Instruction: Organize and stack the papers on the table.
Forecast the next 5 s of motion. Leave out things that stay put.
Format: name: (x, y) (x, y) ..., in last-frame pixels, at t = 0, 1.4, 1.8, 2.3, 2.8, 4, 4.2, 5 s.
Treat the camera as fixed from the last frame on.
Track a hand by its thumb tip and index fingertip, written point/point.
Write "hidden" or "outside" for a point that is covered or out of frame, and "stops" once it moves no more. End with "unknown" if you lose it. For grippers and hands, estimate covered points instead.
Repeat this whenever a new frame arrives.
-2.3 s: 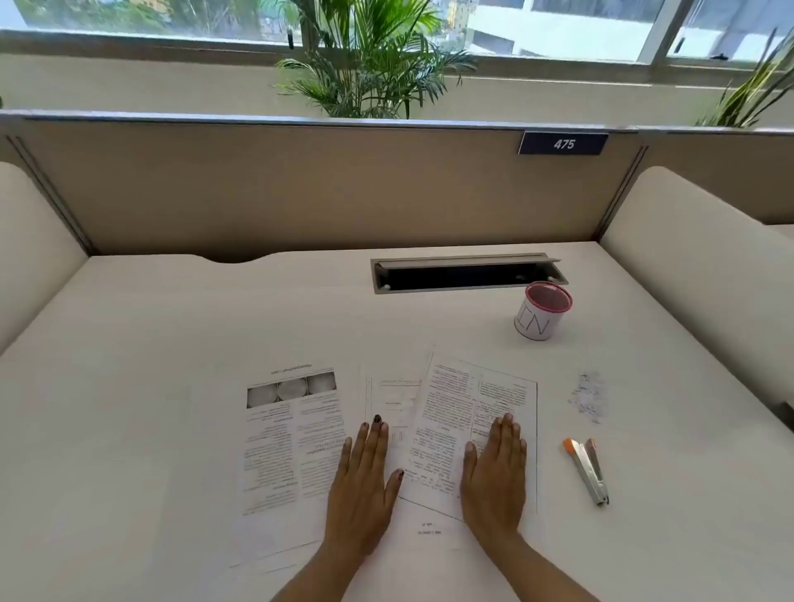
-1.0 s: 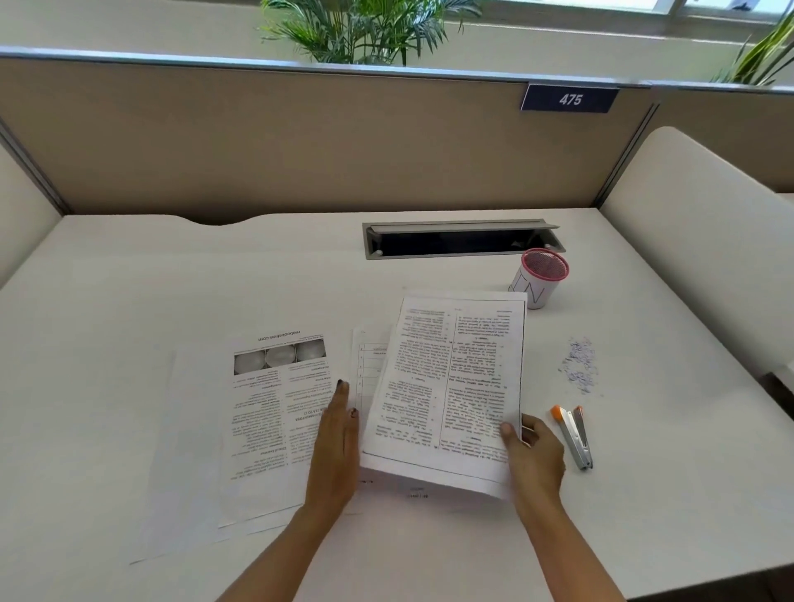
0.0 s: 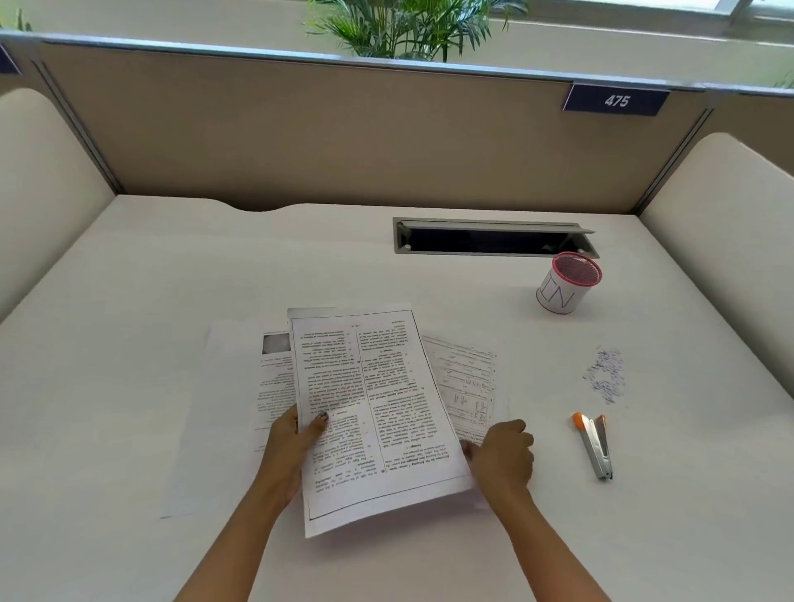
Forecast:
two-column printed paper with border: (370, 410) (379, 334) (387, 362) (317, 371) (306, 405) (353, 363) (366, 362) (379, 349)
left hand: (328, 417)/(327, 397) (319, 360)/(306, 346) (309, 388)/(311, 382) (251, 372)/(257, 373) (259, 403)/(240, 401) (284, 350)/(275, 345) (290, 357)/(284, 354) (307, 379)/(310, 381)
right hand: (462, 443)/(507, 438) (448, 386)/(457, 381) (438, 403)/(446, 388) (380, 393)/(385, 381) (361, 409)/(371, 393) (406, 364)/(425, 355) (425, 369)/(441, 364) (449, 385)/(452, 382)

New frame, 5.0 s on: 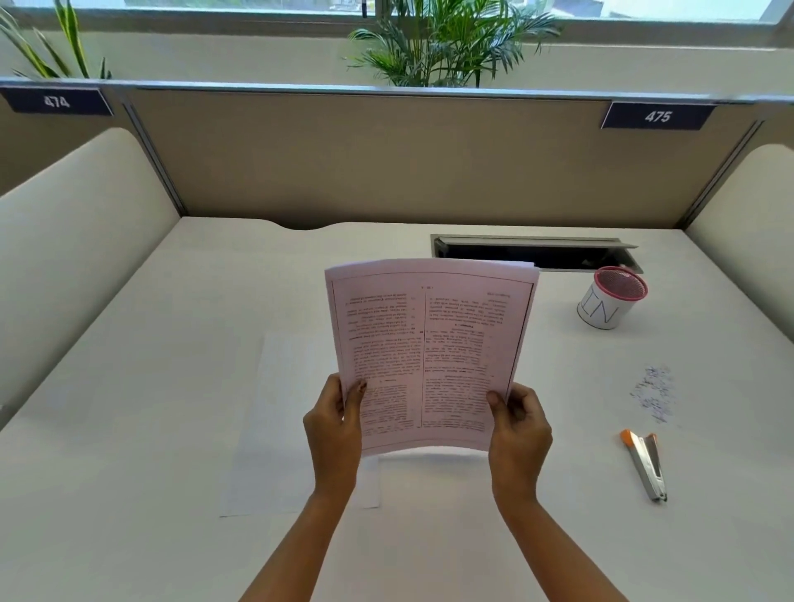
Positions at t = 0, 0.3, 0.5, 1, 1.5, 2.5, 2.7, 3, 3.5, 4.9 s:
two-column printed paper with border: (426, 356) (427, 352) (437, 367) (435, 366) (350, 365) (320, 421) (317, 418) (318, 415) (350, 387) (384, 346)
left hand: (360, 383)/(362, 385) (362, 382)/(361, 371) (371, 392)/(371, 387) (377, 400)/(373, 385) (289, 378)/(292, 379) (262, 431)/(255, 439) (259, 430)/(254, 437) (267, 430)/(253, 438) (304, 399)/(285, 399) (326, 359)/(312, 351)
right hand: (494, 394)/(497, 391) (492, 389)/(502, 392) (488, 403)/(499, 404) (494, 415)/(493, 410) (411, 408)/(408, 395) (364, 426)/(373, 419) (362, 426)/(366, 416) (368, 422)/(365, 412) (407, 391)/(410, 374) (443, 368)/(450, 365)

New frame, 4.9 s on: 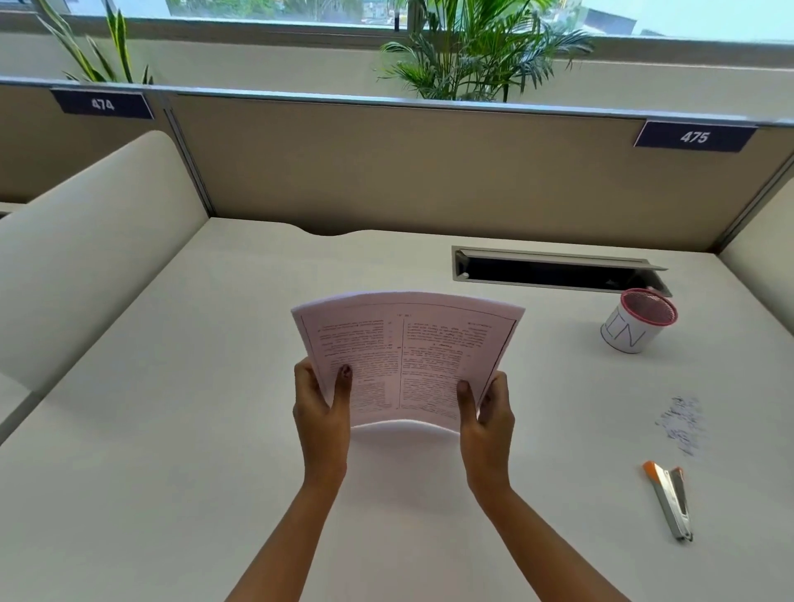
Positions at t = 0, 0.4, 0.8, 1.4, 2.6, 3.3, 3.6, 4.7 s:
two-column printed paper with border: (403, 357) (407, 359) (410, 359) (409, 358) (437, 361) (448, 363) (450, 373) (436, 312)
left hand: (345, 368)/(330, 358) (346, 388)/(334, 376) (337, 389)/(342, 385) (322, 343)/(330, 334) (349, 352)/(352, 347) (351, 365)/(353, 362) (362, 375)/(361, 369) (368, 342)/(360, 338)
right hand: (461, 384)/(469, 382) (462, 401)/(467, 396) (471, 393)/(483, 383) (516, 340)/(524, 309) (517, 378)/(526, 370) (525, 395)/(531, 390) (519, 410)/(526, 403) (489, 357)/(491, 338)

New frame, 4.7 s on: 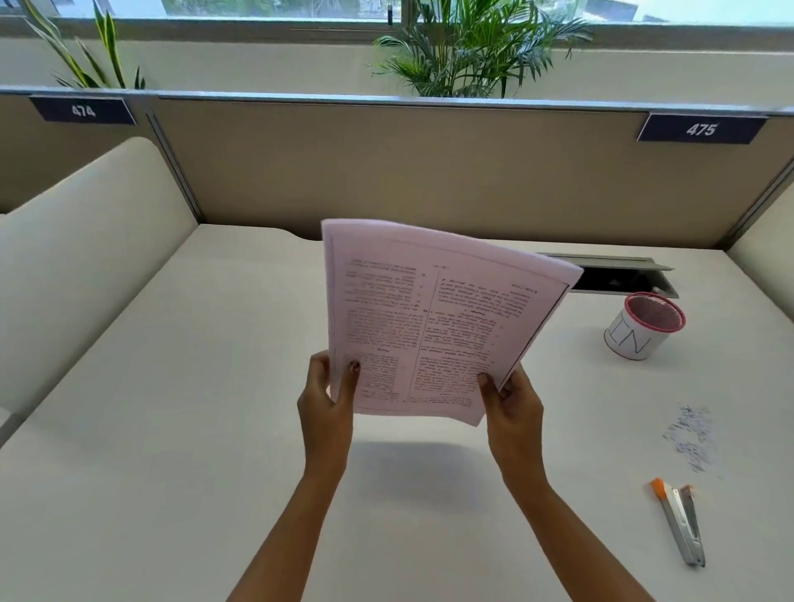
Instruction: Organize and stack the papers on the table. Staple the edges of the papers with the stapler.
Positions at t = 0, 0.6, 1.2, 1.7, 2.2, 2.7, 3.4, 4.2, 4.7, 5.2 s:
two-column printed paper with border: (427, 329) (423, 356) (419, 354) (439, 342) (441, 324) (436, 314) (447, 326) (409, 323) (413, 312) (421, 304)
silver stapler with orange tip: (680, 521) (680, 521) (680, 521) (680, 521) (680, 521) (680, 521) (681, 506) (559, 501) (493, 516) (480, 522)
left hand: (354, 363)/(346, 358) (358, 382)/(349, 374) (355, 396)/(355, 387) (335, 357)/(353, 352) (431, 398)/(409, 363) (429, 401)/(405, 364) (444, 410)/(421, 378) (416, 415)/(396, 388) (415, 413)/(376, 374) (415, 415)/(380, 374)
right hand: (484, 376)/(485, 355) (474, 411)/(480, 395) (464, 425)/(468, 406) (471, 423)/(477, 398) (463, 408)/(471, 381) (533, 425)/(534, 407) (661, 493)/(692, 500) (557, 480)/(542, 465) (467, 474)/(459, 465) (450, 484)/(446, 476)

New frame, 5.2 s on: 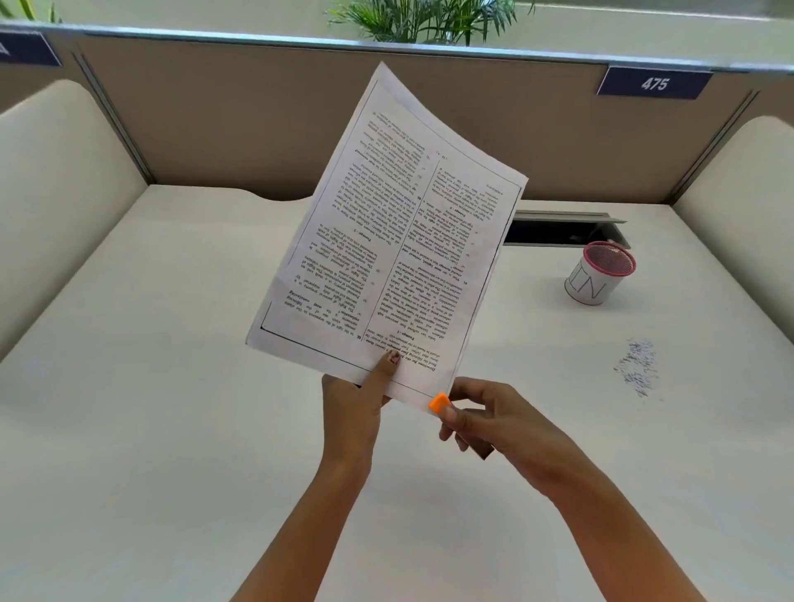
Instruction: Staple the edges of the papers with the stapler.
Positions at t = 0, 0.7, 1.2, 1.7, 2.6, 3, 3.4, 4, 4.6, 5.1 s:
two-column printed paper with border: (396, 246) (397, 239) (391, 244) (383, 249) (370, 255) (347, 254) (348, 257) (353, 256) (392, 276) (432, 369)
silver stapler with orange tip: (460, 425) (462, 411) (464, 414) (463, 416) (481, 427) (505, 411) (519, 406) (526, 422) hidden hidden
left hand: (394, 352)/(359, 315) (397, 346)/(360, 307) (397, 351)/(361, 316) (397, 355)/(358, 320) (392, 359)/(357, 332) (378, 354)/(348, 330) (381, 350)/(351, 329) (384, 349)/(354, 322) (400, 342)/(383, 303) (421, 300)/(407, 285)
right hand: (430, 406)/(426, 404) (443, 411)/(437, 394) (445, 412)/(438, 392) (447, 411)/(438, 398) (469, 393)/(462, 397) (499, 380)/(497, 378) (509, 396)/(514, 385) (520, 418)/(536, 417) (464, 360)/(464, 345) (469, 307)/(460, 303)

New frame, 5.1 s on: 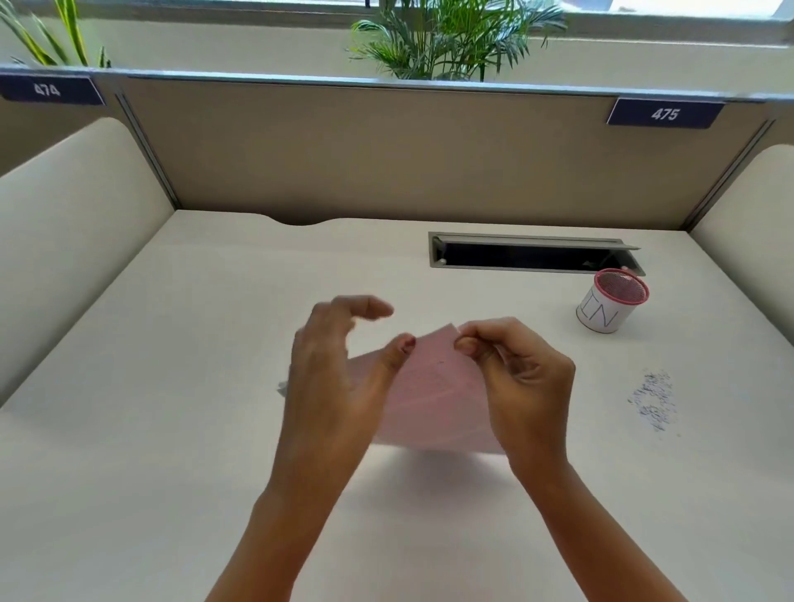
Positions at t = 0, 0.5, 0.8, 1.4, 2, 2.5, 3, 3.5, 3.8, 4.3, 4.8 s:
two-column printed paper with border: (428, 400) (411, 406) (405, 419) (415, 439) (419, 421) (434, 403) (447, 290) (440, 339) (429, 426) (430, 362) (415, 357)
left hand: (414, 332)/(403, 316) (409, 300)/(416, 289) (411, 293)/(426, 296) (409, 289)/(427, 303) (414, 287)/(426, 290) (431, 292)/(431, 281) (411, 282)/(421, 302) (392, 274)/(412, 305) (417, 286)/(413, 292) (412, 287)/(420, 304) (398, 311)/(406, 309)
right hand: (466, 338)/(456, 335) (445, 307)/(427, 309) (446, 309)/(428, 307) (436, 304)/(426, 305) (436, 311)/(427, 300) (444, 305)/(439, 287) (478, 304)/(463, 311) (482, 297)/(470, 305) (443, 302)/(448, 301) (448, 284)/(450, 281) (448, 310)/(439, 316)

